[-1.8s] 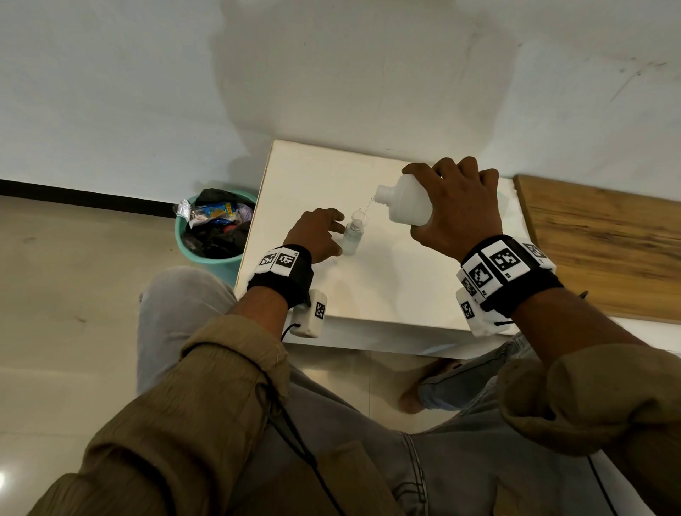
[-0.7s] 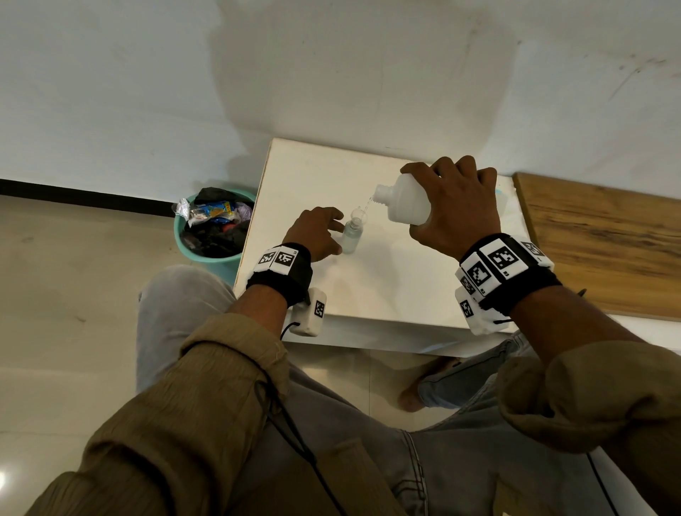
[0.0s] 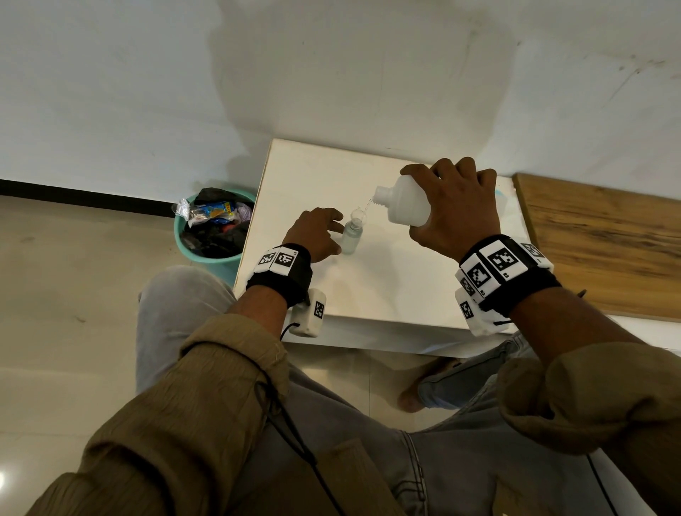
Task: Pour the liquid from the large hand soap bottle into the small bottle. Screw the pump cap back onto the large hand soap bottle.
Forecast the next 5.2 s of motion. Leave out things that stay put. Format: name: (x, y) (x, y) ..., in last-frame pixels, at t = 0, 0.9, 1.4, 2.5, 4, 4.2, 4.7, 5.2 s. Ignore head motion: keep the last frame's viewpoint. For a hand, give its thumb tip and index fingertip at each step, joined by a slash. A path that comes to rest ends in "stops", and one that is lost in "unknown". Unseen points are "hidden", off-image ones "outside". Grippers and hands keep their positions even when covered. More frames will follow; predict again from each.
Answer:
large translucent hand soap bottle: (415, 202) (415, 204) (414, 204) (434, 216) (442, 242) stops
white pump cap with tube: hidden hidden hidden hidden (476, 245) (466, 242) (455, 250) (538, 207)
left hand: (337, 254)/(338, 220) (337, 254)/(338, 220) (336, 253)/(338, 219) (341, 249)/(337, 217) (462, 265)/(442, 208) (460, 266)/(439, 213) (454, 267)/(435, 214) (454, 266)/(436, 213)
right hand: (420, 224)/(415, 176) (421, 225)/(414, 177) (418, 226)/(413, 178) (411, 223)/(442, 183) (481, 254)/(482, 242) (462, 247)/(467, 232) (461, 257)/(462, 250) (530, 198)/(543, 187)

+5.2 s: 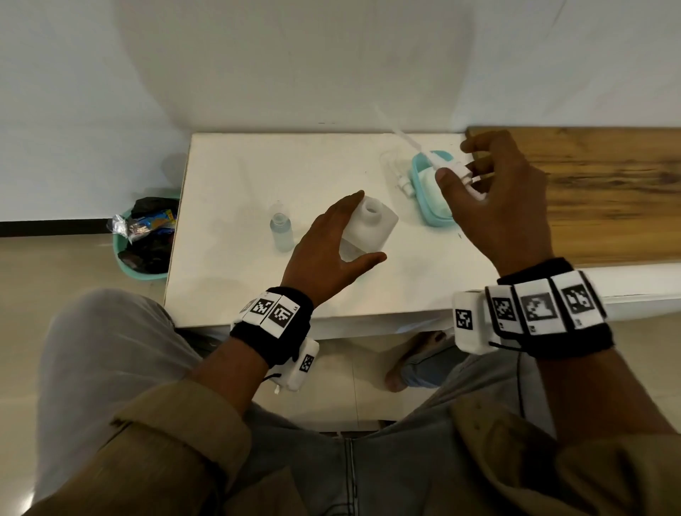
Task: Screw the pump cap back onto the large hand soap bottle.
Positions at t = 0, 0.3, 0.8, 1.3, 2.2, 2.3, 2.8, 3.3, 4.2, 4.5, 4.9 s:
large translucent hand soap bottle: (367, 231) (367, 232) (368, 232) (368, 226) (357, 239) stops
white pump cap with tube: (458, 173) (492, 191) (495, 188) (398, 178) (372, 204) (374, 203) (373, 204) (370, 204) (371, 206) (370, 202) (374, 201)
left hand: (383, 253)/(359, 195) (383, 257)/(358, 197) (383, 258)/(359, 197) (383, 252)/(365, 196) (379, 253)/(364, 200) (380, 252)/(365, 200) (378, 254)/(363, 201) (378, 254)/(362, 201) (375, 256)/(373, 206) (379, 254)/(367, 205) (372, 259)/(363, 201)
right hand: (445, 166)/(462, 149) (469, 195)/(479, 173) (468, 179)/(463, 172) (350, 197)/(385, 161) (352, 214)/(385, 217) (354, 212)/(384, 214) (363, 217)/(375, 198) (367, 219)/(371, 190) (353, 220)/(378, 201) (367, 223)/(367, 196) (349, 218)/(384, 208)

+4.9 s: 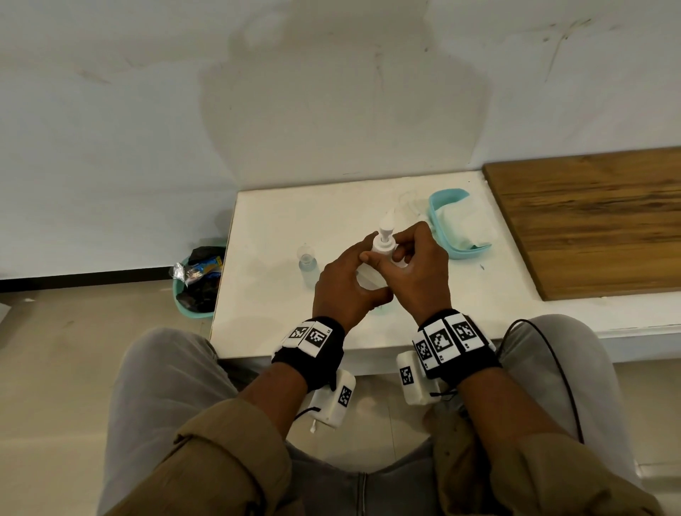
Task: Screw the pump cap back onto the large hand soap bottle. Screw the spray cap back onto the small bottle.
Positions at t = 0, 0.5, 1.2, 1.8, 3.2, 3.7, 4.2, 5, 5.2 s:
large translucent hand soap bottle: (372, 276) (372, 277) (371, 279) (372, 278) (387, 270) (400, 229) (391, 195) stops
white pump cap with tube: (385, 238) (383, 241) (381, 244) (382, 243) (388, 243) (410, 183) (398, 147) stops
left hand: (389, 291)/(378, 239) (391, 289)/(376, 241) (392, 290)/(376, 241) (391, 290)/(376, 241) (399, 293)/(385, 236) (295, 214)/(296, 195) (252, 234)/(261, 216) (302, 275)/(298, 241) (312, 279)/(303, 243)
right hand: (363, 254)/(395, 244) (366, 255)/(386, 234) (365, 258)/(388, 242) (364, 257)/(389, 245) (371, 277)/(387, 234) (388, 226)/(414, 193) (378, 188)/(405, 161) (387, 213)/(390, 203) (331, 255)/(330, 241)

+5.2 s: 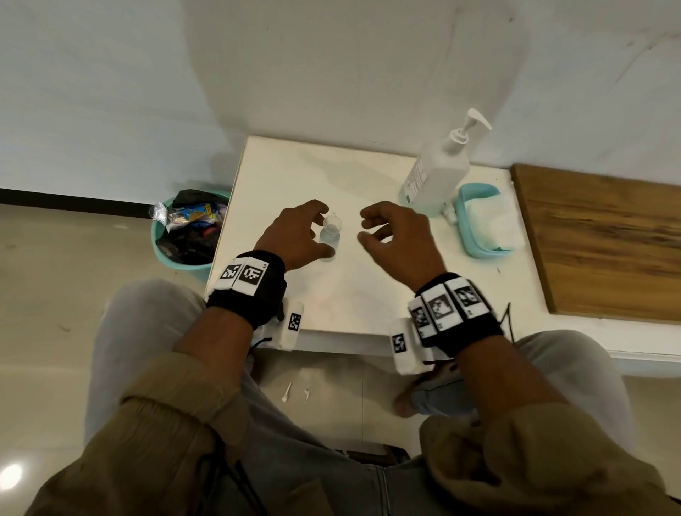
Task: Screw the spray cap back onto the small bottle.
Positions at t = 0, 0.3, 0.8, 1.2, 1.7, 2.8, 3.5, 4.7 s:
small clear funnel: (333, 221) (333, 221) (332, 223) (335, 216) (352, 203) hidden (373, 199) (373, 199)
small white spray cap with tube: (450, 215) (450, 215) (450, 215) (450, 215) (450, 215) (450, 215) (450, 215) (439, 240)
left hand: (333, 253)/(326, 212) (338, 252)/(330, 224) (335, 249)/(331, 229) (336, 250)/(332, 226) (335, 252)/(332, 230) stops
right hand: (364, 232)/(365, 216) (333, 244)/(343, 213) (330, 232)/(334, 213) (334, 222)/(340, 207) (348, 214)/(356, 196) (372, 203)/(370, 192) (438, 231)/(445, 217) (431, 243)/(435, 227)

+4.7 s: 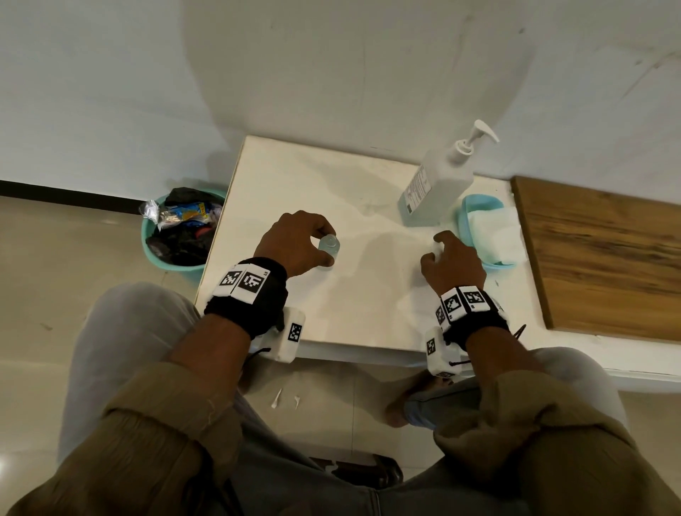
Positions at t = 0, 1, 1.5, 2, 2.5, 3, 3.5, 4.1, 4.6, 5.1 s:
small white spray cap with tube: (438, 251) (377, 251) (379, 247) (351, 223) (331, 229) (331, 234) (331, 230) (332, 235) stops
left hand: (332, 262)/(332, 239) (330, 262)/(332, 239) (331, 262)/(332, 239) (333, 262)/(331, 237) (333, 263)/(331, 233) (332, 260)/(334, 244) (333, 258)/(329, 243) (338, 250)/(328, 244) (334, 258)/(328, 242) (337, 261)/(330, 239)
right hand: (431, 254)/(435, 237) (395, 220)/(383, 245) (395, 209)/(389, 248) (339, 221)/(349, 226) (339, 235)/(327, 228) (327, 232)/(342, 240) (325, 239)/(339, 227) (320, 234)/(349, 243) (330, 234)/(344, 242) (331, 244)/(331, 240)

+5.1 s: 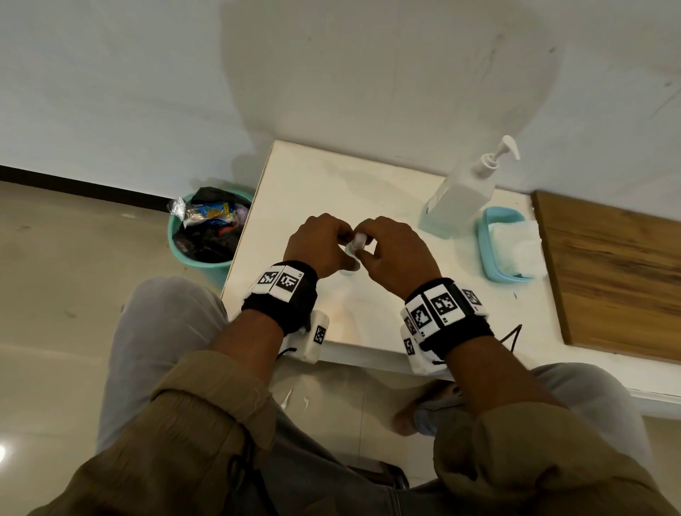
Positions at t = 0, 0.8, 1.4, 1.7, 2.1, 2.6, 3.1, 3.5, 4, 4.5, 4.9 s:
small clear bottle: (351, 253) (350, 250) (361, 245) (380, 258) (386, 258) (388, 254) (401, 254) (403, 258) (407, 262) (397, 276) (404, 282)
small white spray cap with tube: (360, 240) (360, 240) (360, 227) (370, 240) (376, 239) (373, 237) (388, 230) (388, 232) (387, 232) (392, 235) (388, 240)
clear spray nozzle cover: hidden hidden (359, 218) (363, 219) (372, 221) (365, 212) (358, 202) (365, 203) (373, 208) (370, 215) (369, 217)
left hand: (360, 265)/(353, 243) (355, 262)/(349, 253) (369, 254)/(352, 247) (377, 227)/(366, 232) (376, 220)/(373, 228) (369, 217)/(368, 230) (359, 189)/(362, 199) (362, 187)/(367, 201) (372, 193)/(376, 210) (382, 226)/(384, 216) (379, 231)/(383, 219)
right hand: (356, 247)/(356, 244) (352, 245)/(363, 245) (360, 263)/(369, 236) (367, 261)/(373, 230) (365, 244)/(381, 229) (369, 241)/(367, 229) (382, 238)/(394, 220) (382, 240)/(395, 233) (394, 238)/(402, 230) (399, 236)/(402, 230) (403, 237)/(391, 239)

